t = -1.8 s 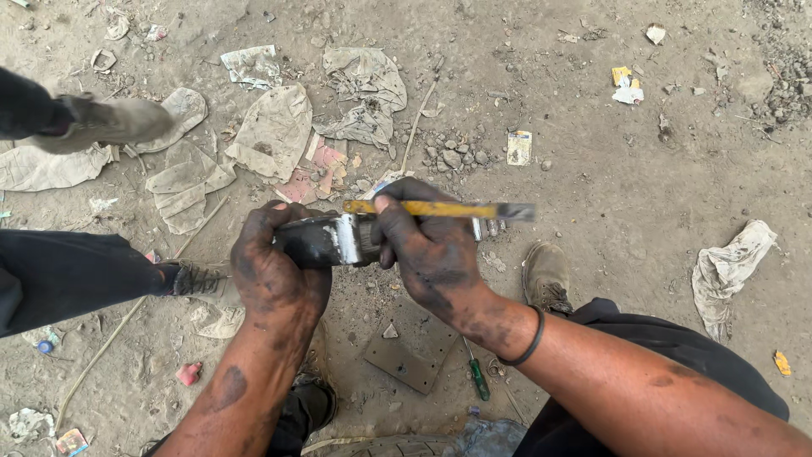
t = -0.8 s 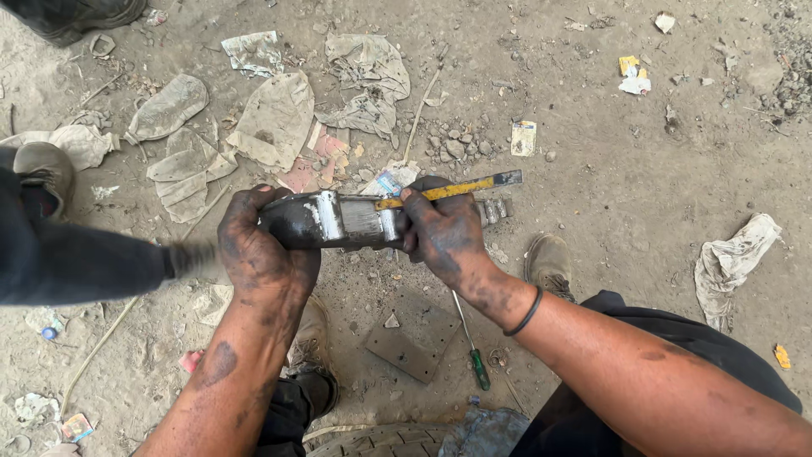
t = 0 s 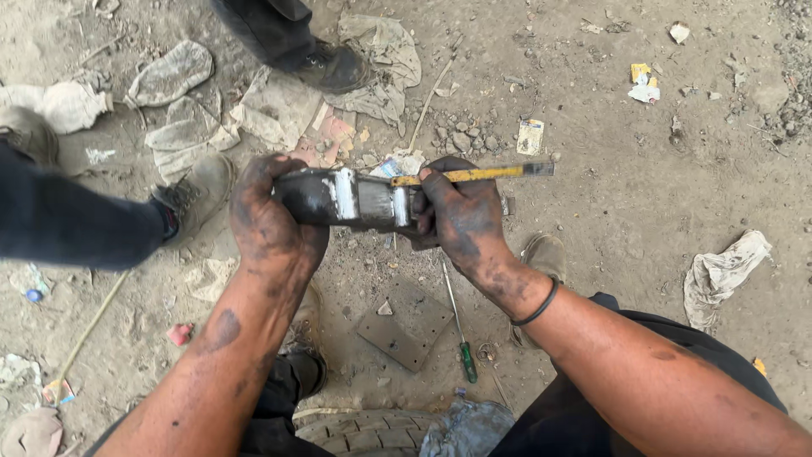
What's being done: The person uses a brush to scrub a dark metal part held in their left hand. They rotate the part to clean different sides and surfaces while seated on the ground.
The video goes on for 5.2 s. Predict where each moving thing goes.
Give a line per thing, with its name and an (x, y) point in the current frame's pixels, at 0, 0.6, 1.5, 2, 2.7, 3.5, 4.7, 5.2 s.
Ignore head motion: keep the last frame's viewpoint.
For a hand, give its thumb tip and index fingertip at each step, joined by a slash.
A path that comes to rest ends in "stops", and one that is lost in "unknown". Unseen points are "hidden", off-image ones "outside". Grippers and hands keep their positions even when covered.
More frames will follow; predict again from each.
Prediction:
yellow hacksaw blade: (472, 174) (458, 173) (459, 168) (479, 155) (445, 157) (431, 167) (446, 160) (463, 147)
left hand: (278, 163)/(280, 155) (284, 159)/(284, 156) (271, 156)/(272, 153) (269, 156)/(271, 155) (270, 158)/(273, 154) (266, 159)/(271, 154) stops
right hand: (421, 169)/(414, 181) (413, 170)/(407, 180) (409, 173)/(405, 182) (425, 154)/(421, 168) (392, 157)/(385, 168) (381, 168)/(379, 185) (400, 167)/(396, 174) (406, 149)/(402, 160)

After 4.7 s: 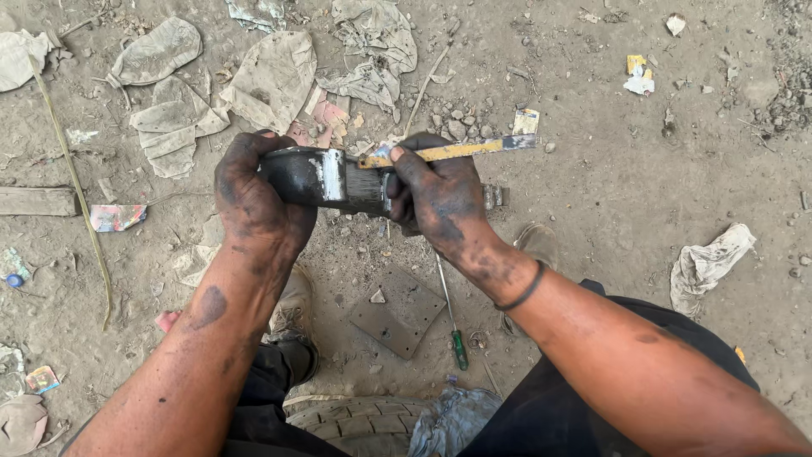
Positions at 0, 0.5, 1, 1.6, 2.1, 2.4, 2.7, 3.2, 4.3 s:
yellow hacksaw blade: (449, 151) (468, 139) (444, 157) (444, 165) (479, 160) (461, 160) (477, 162) (452, 165) (445, 166)
left hand: (263, 140)/(270, 137) (262, 137)/(267, 136) (258, 139)/(265, 134) (260, 135)/(265, 132) (248, 133)/(250, 134) (252, 127)/(252, 131) (242, 129)/(250, 132) (245, 128)/(249, 131) (248, 133)/(250, 135)
right hand: (402, 156)/(398, 164) (409, 138)/(404, 149) (403, 173)/(403, 191) (397, 179)/(395, 188) (437, 161)/(433, 171) (422, 153)/(418, 165) (447, 159)/(443, 173) (416, 166)/(411, 177) (411, 169)/(405, 181)

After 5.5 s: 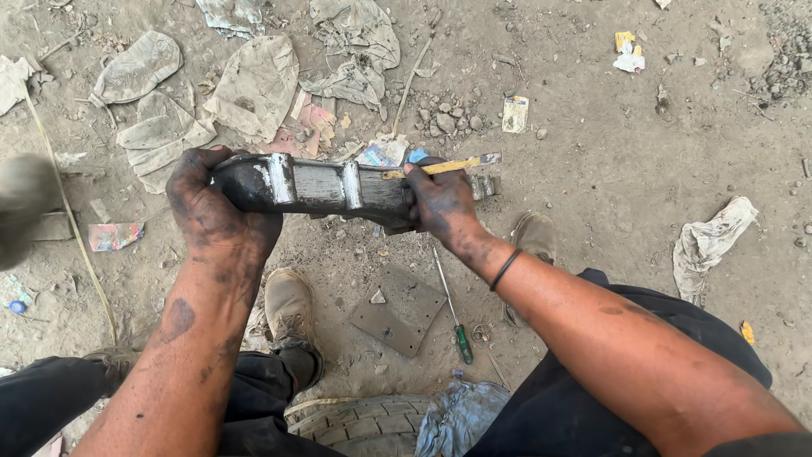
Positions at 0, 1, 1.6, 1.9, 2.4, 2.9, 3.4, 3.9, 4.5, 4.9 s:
dark metal engine housing: (349, 187) (351, 186) (348, 182) (353, 181) (348, 184) (347, 186) (352, 182) (343, 181) (337, 184) (332, 174)
yellow hacksaw blade: (441, 168) (446, 177) (432, 188) (459, 158) (461, 164) (466, 160) (464, 155) (477, 155) (471, 184) (460, 185)
left hand: (215, 149)/(226, 151) (214, 148)/(222, 151) (212, 143)/(222, 146) (220, 142)/(224, 144) (221, 147)/(229, 144) (218, 140)/(227, 139) (226, 143)/(236, 141) (214, 141)/(218, 144) (201, 145)/(207, 146) (195, 132)/(200, 139)
right hand: (397, 168)/(397, 188) (404, 175)/(401, 186) (399, 193)/(395, 201) (429, 168)/(424, 180) (421, 182)/(424, 185) (423, 170)/(428, 174) (427, 161)/(430, 166) (437, 160)/(435, 166) (429, 187)/(431, 191) (421, 187)/(419, 187)

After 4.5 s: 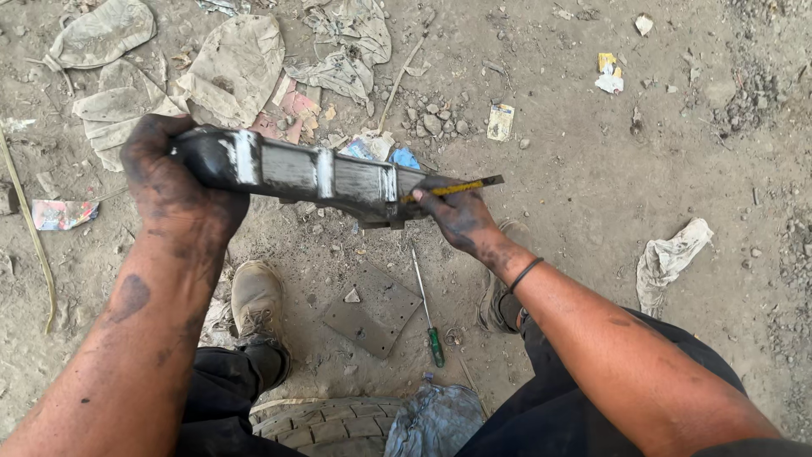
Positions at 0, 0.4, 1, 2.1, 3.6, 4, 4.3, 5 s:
dark metal engine housing: (325, 175) (318, 165) (316, 171) (321, 152) (359, 206) (368, 205) (373, 204) (375, 200)
yellow hacksaw blade: (453, 189) (442, 189) (461, 177) (453, 165) (426, 181) (465, 177) (450, 178) (445, 179)
left hand: (180, 116)/(186, 118) (174, 101)/(178, 110) (171, 106)/(170, 123) (189, 108)/(204, 109) (303, 183)/(309, 187) (311, 191)/(295, 188) (326, 185)/(320, 179) (333, 187)/(336, 187)
right hand: (413, 188)/(413, 193) (405, 187)/(401, 188) (425, 182)/(418, 185) (410, 164)/(403, 162) (383, 179)/(387, 182) (414, 180)/(411, 193) (396, 178)/(392, 185) (396, 181)/(390, 194)

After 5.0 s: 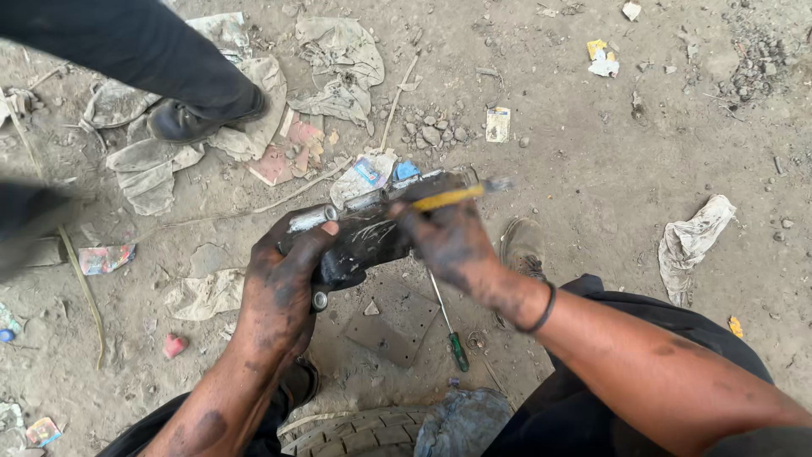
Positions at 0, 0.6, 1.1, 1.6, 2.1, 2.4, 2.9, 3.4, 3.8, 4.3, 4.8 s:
dark metal engine housing: (376, 234) (374, 235) (374, 233) (370, 227) (368, 225) (368, 225) (368, 221) (363, 225) (361, 223) (359, 229) (369, 220)
yellow hacksaw blade: (447, 198) (447, 206) (461, 180) (460, 199) (443, 205) (456, 185) (445, 186) (438, 200) (431, 207) (437, 196) (407, 217)
left hand: (331, 231)/(337, 224) (328, 234)/(318, 223) (323, 231)/(323, 222) (310, 220)/(320, 213) (305, 217)/(318, 215) (302, 218)/(311, 211) (302, 215)/(313, 212) (306, 215)/(312, 212) (306, 213)/(316, 215) (307, 216)/(320, 212) (322, 210)/(336, 213)
right hand: (397, 209)/(395, 219) (387, 210)/(381, 226) (412, 200)/(408, 216) (401, 208)/(398, 212) (392, 221)/(389, 226) (408, 204)/(411, 214) (401, 210)/(405, 217) (387, 217)/(388, 230) (380, 227)/(380, 238) (381, 214)/(379, 230) (354, 244)/(342, 247)

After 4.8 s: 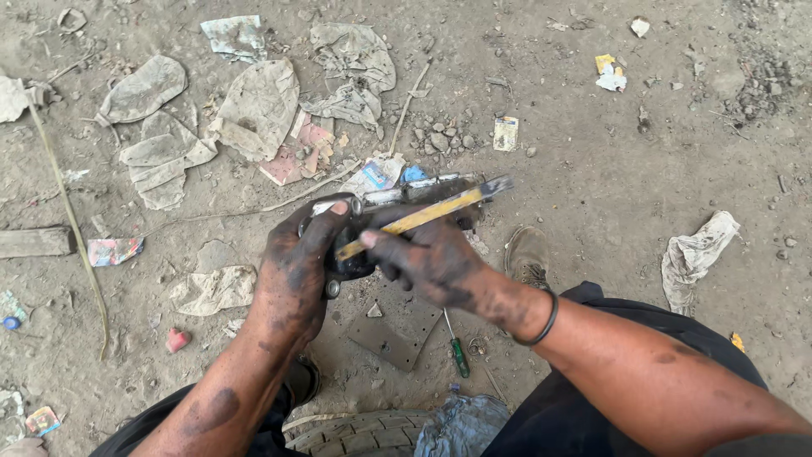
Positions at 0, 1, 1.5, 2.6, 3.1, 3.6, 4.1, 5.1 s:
dark metal engine housing: (387, 217) (380, 217) (362, 210) (351, 208) (357, 185) (373, 213) (349, 208) (382, 236)
yellow hacksaw blade: (425, 216) (492, 159) (483, 182) (484, 197) (467, 206) (446, 221) (463, 217) (465, 217)
left hand: (343, 204)/(354, 209) (318, 196)/(333, 199) (295, 201)/(299, 193) (261, 179)/(261, 175) (263, 181)/(256, 171) (297, 211)/(314, 214) (235, 197)/(269, 201) (329, 232)/(332, 233)
right hand: (371, 240)/(359, 242) (453, 173)/(450, 188) (451, 191)/(453, 191) (450, 195)/(452, 199) (420, 201)/(417, 193) (388, 228)/(387, 233) (400, 222)/(401, 227) (410, 217)/(404, 224)

